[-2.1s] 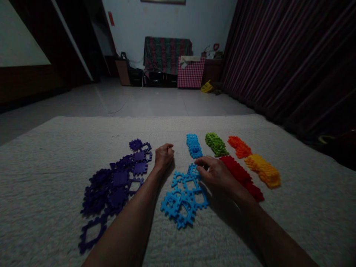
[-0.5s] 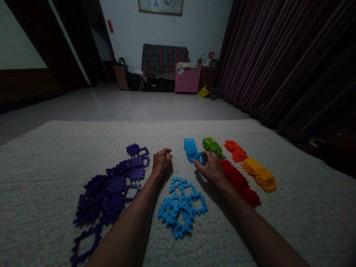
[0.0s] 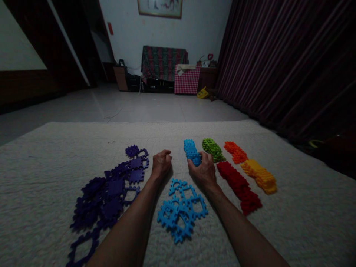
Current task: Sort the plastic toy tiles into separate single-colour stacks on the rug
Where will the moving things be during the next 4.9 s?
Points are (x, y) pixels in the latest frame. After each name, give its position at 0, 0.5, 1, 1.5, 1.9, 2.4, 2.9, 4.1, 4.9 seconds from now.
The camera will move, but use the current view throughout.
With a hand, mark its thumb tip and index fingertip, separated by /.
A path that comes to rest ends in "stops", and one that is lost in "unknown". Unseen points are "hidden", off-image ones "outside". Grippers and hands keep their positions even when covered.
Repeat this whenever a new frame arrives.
light blue square window tile: (167, 214) (167, 214) (167, 214) (167, 214) (167, 214) (168, 214) (169, 211) hidden (199, 182)
right hand: (190, 159)/(198, 152) (190, 159)/(197, 152) (190, 159)/(197, 152) (190, 157)/(198, 150) (182, 188)/(177, 184) (174, 226)/(167, 212) (170, 223)/(163, 202) unknown

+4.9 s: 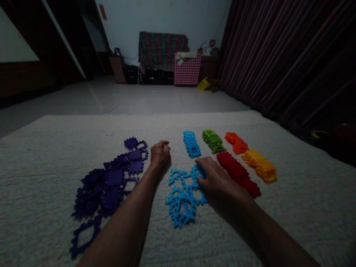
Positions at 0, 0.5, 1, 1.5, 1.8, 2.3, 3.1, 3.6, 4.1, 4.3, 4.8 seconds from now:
light blue square window tile: (199, 172) (196, 153) (195, 154) (195, 153) (195, 154) (195, 154) (195, 154) (195, 154) hidden hidden hidden
light blue square frame tile: (198, 194) (198, 194) (198, 194) (198, 194) (198, 194) (200, 196) (202, 180) (200, 167) (195, 155) stops
right hand: (201, 177)/(194, 161) (194, 157)/(199, 142) (193, 158)/(197, 145) (192, 157)/(197, 144) (192, 164)/(186, 158) (195, 179)/(191, 173) (203, 174)/(199, 173) (195, 166)/(201, 162) (193, 156)/(198, 149) stops

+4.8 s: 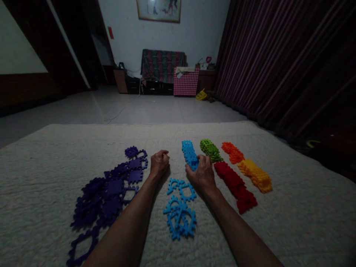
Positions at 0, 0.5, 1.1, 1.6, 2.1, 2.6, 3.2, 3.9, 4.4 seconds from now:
light blue triangular frame tile: (183, 220) (183, 220) (184, 217) (199, 181) (196, 169) (196, 169) (195, 170) (195, 170) hidden
light blue square frame tile: (187, 191) (187, 191) (187, 191) (187, 191) (187, 191) (187, 191) (187, 191) (186, 191) (196, 171)
right hand: (189, 164)/(196, 157) (190, 166)/(195, 157) (189, 212)/(187, 210) (199, 170)/(198, 170) (200, 166)/(199, 164) (202, 167)/(200, 166) (200, 165)/(200, 165) (181, 191)/(185, 183) (192, 170)/(199, 159)

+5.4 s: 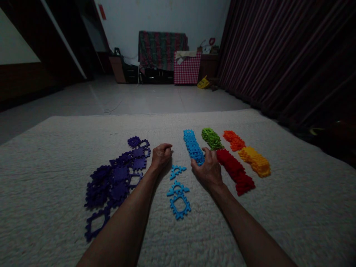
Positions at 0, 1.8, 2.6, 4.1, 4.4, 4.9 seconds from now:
light blue square frame tile: (180, 205) hidden (200, 162) stops

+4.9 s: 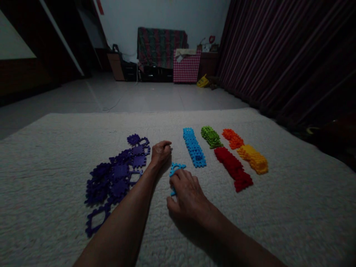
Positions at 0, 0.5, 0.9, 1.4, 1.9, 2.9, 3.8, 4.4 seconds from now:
light blue arched triangular tile: (174, 188) (179, 189) (181, 183) (199, 164) (198, 165) (204, 165) hidden hidden
light blue arched triangular tile: (176, 168) (176, 168) (176, 168) (176, 168) (176, 168) (184, 173) (201, 169) (203, 169)
right hand: (172, 196)/(171, 187) (179, 197)/(175, 181) (180, 187)/(179, 177) (193, 167)/(199, 156) (191, 168)/(196, 157) (181, 178)/(180, 164) (197, 173)/(201, 161) (184, 187)/(178, 187)

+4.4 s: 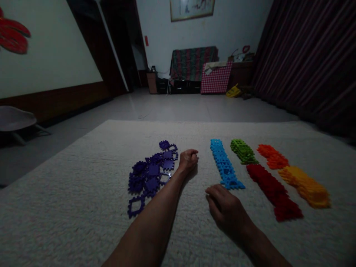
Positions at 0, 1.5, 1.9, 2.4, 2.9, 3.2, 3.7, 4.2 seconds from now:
pile of purple tiles: (151, 173) (164, 175) (171, 173) (167, 176) (176, 174) (176, 173) (178, 172) (178, 171)
purple square frame tile: (136, 205) (136, 205) (136, 205) (136, 205) (136, 205) (139, 200) (144, 193) hidden
left hand: (194, 155)/(199, 152) (144, 155)/(143, 153) (165, 150)/(168, 154) (140, 166)/(144, 171) (156, 162)/(160, 165) (149, 184)/(150, 179) (159, 163)/(159, 159) (162, 157)/(164, 158)
right hand: (210, 197)/(204, 196) (186, 174)/(190, 159) (187, 174)/(190, 159) (187, 175)/(189, 160) (192, 174)/(189, 160) (192, 175)/(189, 160) (192, 172)/(192, 159) (194, 175)/(189, 161)

